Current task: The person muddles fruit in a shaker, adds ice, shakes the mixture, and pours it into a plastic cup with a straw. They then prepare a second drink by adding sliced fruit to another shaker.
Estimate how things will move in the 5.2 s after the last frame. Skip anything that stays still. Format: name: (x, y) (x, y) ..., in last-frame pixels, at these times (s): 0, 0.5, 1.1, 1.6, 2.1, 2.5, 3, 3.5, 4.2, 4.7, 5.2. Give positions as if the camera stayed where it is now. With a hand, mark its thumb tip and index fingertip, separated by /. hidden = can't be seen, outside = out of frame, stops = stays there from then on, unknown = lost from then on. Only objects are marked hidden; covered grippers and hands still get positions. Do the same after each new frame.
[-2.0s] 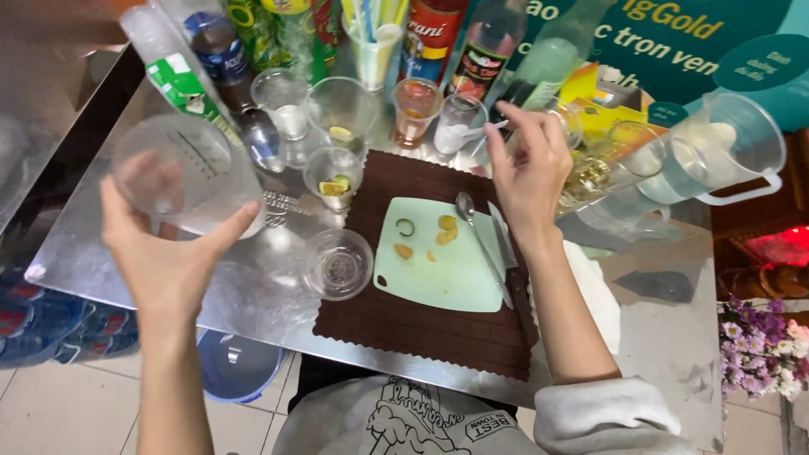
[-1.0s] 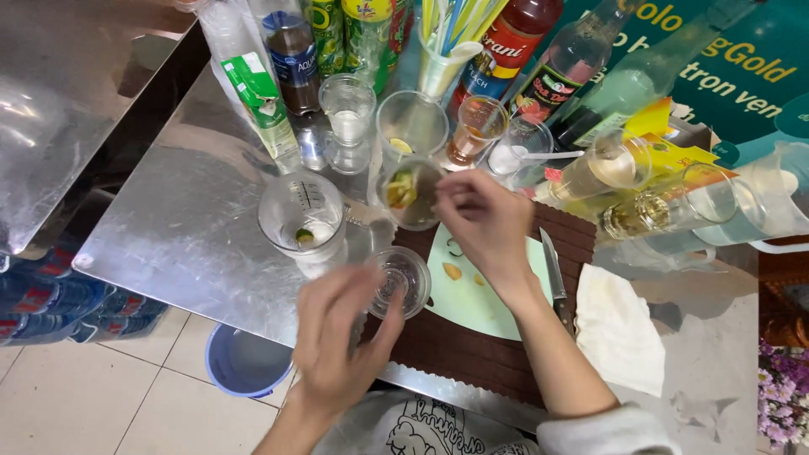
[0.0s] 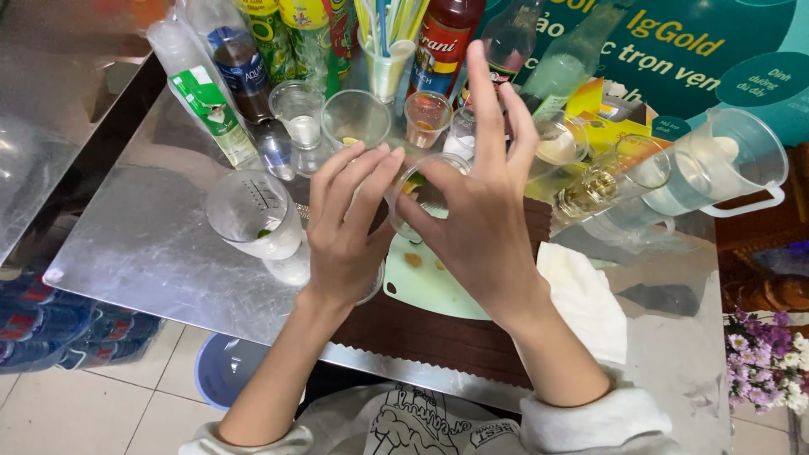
small plastic cup of fruit scraps: (427, 196) (399, 174) (355, 168) (343, 182) (339, 191) stops
knife with wooden handle: (526, 231) (526, 231) (526, 231) (526, 231) (526, 231) (541, 268) (554, 267) (535, 302) stops
dark dried plum: hidden (446, 168) (480, 285) (482, 282) (479, 282) (479, 282) (481, 288) (475, 293) stops
left hand: (400, 185)/(397, 157) (404, 206)/(375, 152) (359, 202)/(329, 140) (348, 219)/(315, 162) (410, 227)/(379, 179) (457, 288)/(461, 286) (478, 292)/(477, 284) (481, 304)/(466, 290) (477, 293)/(480, 288) stops
right hand: (397, 171)/(409, 177) (453, 176)/(463, 164) (480, 293)/(483, 282) (480, 292)/(484, 280) (512, 263)/(517, 251) (529, 294)/(539, 289) (530, 297)/(542, 298) (526, 352)/(522, 340) (517, 367)/(517, 334) (517, 360)/(518, 329) (515, 359)/(511, 328)

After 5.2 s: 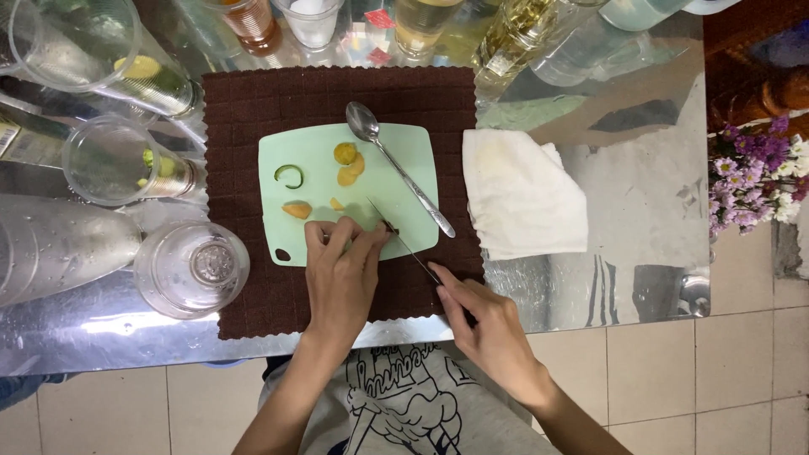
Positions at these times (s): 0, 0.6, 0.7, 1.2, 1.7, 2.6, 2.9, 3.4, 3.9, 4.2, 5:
knife with wooden handle: (425, 267) (436, 257) (436, 261) hidden hidden hidden hidden (303, 262) (383, 215) (359, 239) (386, 217)
left hand: (384, 230)/(384, 229) (378, 235)/(383, 234) (374, 235)/(379, 236) (150, 320)/(105, 330) outside outside outside outside outside (179, 275)/(141, 266) (325, 300)/(301, 284)
right hand: (444, 298)/(435, 261) (461, 281)/(447, 259) (464, 279)/(449, 259) (328, 276)/(313, 249) outside outside (64, 254)/(2, 272) (468, 201)/(479, 170) (466, 189)/(473, 172) (451, 195)/(455, 176) (414, 212)/(418, 191)

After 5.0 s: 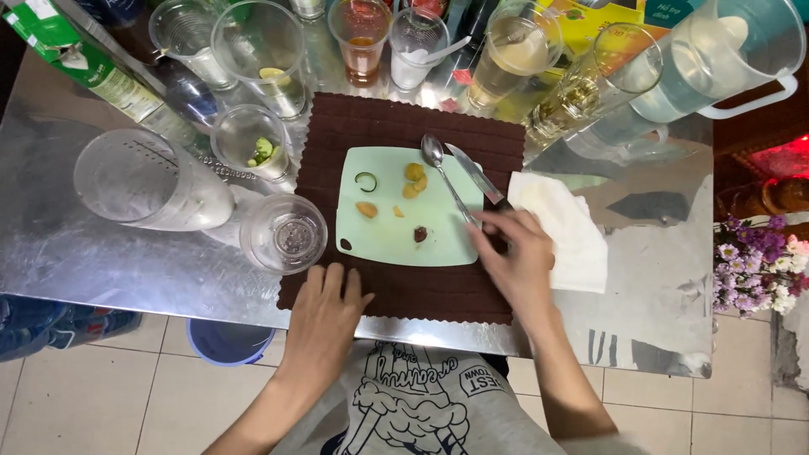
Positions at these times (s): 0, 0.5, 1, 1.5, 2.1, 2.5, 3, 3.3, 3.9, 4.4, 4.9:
knife with wooden handle: (496, 197) (432, 222) stops
dark dried plum: (420, 234) (420, 234) (420, 234) (420, 234) (420, 234) (420, 234) (420, 234) (420, 234) (420, 234) (398, 224) (245, 143)
flat yellow fruit peel: (413, 188) (417, 190) (321, 146) (237, 146) hidden hidden hidden hidden hidden hidden hidden
orange fruit wedge: (367, 209) (367, 209) (367, 209) (367, 209) (265, 132) (240, 153) hidden hidden hidden hidden hidden
tiny yellow fruit scrap: (397, 211) (397, 211) (397, 211) (397, 211) (397, 211) (397, 211) (380, 204) (299, 170) hidden hidden hidden
left hand: (369, 295)/(352, 276) (375, 303)/(364, 278) (346, 307)/(339, 290) (313, 309)/(304, 295) (320, 312)/(312, 296) (331, 312)/(321, 295) (309, 308)/(297, 296) (251, 292)/(237, 282) (256, 297)/(240, 284) (275, 295)/(257, 281) (242, 301)/(216, 290)
right hand: (465, 230)/(471, 213) (416, 196)/(427, 189) (324, 148)/(326, 149) (346, 189)/(348, 180) (270, 149)/(270, 120) (393, 218)/(403, 214) (379, 203)/(378, 203) (304, 172)/(302, 168) (424, 233)/(414, 205) (394, 235)/(393, 214) (348, 143)/(347, 130)

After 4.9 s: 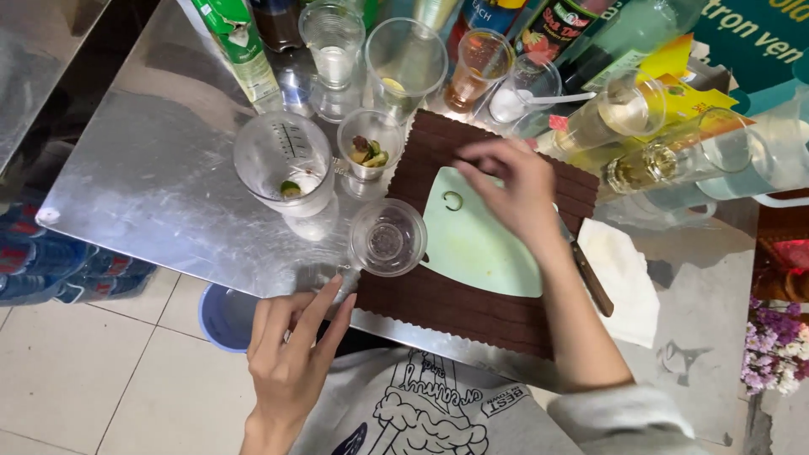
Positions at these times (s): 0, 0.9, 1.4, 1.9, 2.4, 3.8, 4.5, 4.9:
clear plastic shaker: (286, 164) (286, 164) (286, 164) (286, 164) (286, 164) (286, 164) (304, 198) (294, 190)
round yellow kumquat half: (497, 201) (497, 201) (488, 203) (462, 182) stops
left hand: (346, 294)/(335, 280) (373, 288)/(362, 268) (364, 288)/(349, 267) (360, 291)/(343, 269) (413, 317)/(407, 294) (432, 318)/(420, 297) (343, 211)/(263, 158) (335, 206)/(245, 149)
right hand: (460, 164)/(462, 152) (494, 214)/(504, 199) (482, 217)/(495, 206) (475, 215)/(490, 185) (560, 266)/(570, 255) (510, 328)/(505, 314) (528, 308)/(525, 279) (531, 306)/(529, 279)

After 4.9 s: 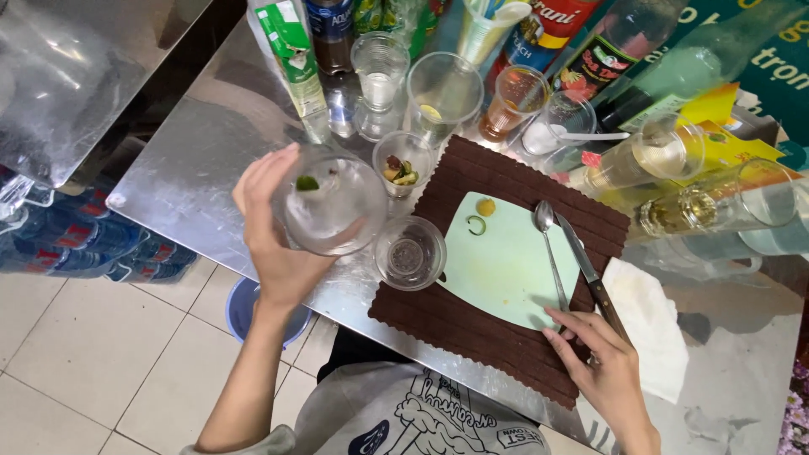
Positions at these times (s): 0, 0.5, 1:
clear plastic shaker: (329, 200) (327, 203) (317, 187)
left hand: (364, 218)/(291, 160) (374, 232)/(306, 160) (362, 215)/(294, 161)
right hand: (548, 339)/(548, 311) (548, 334)/(552, 309) (552, 313)/(554, 287)

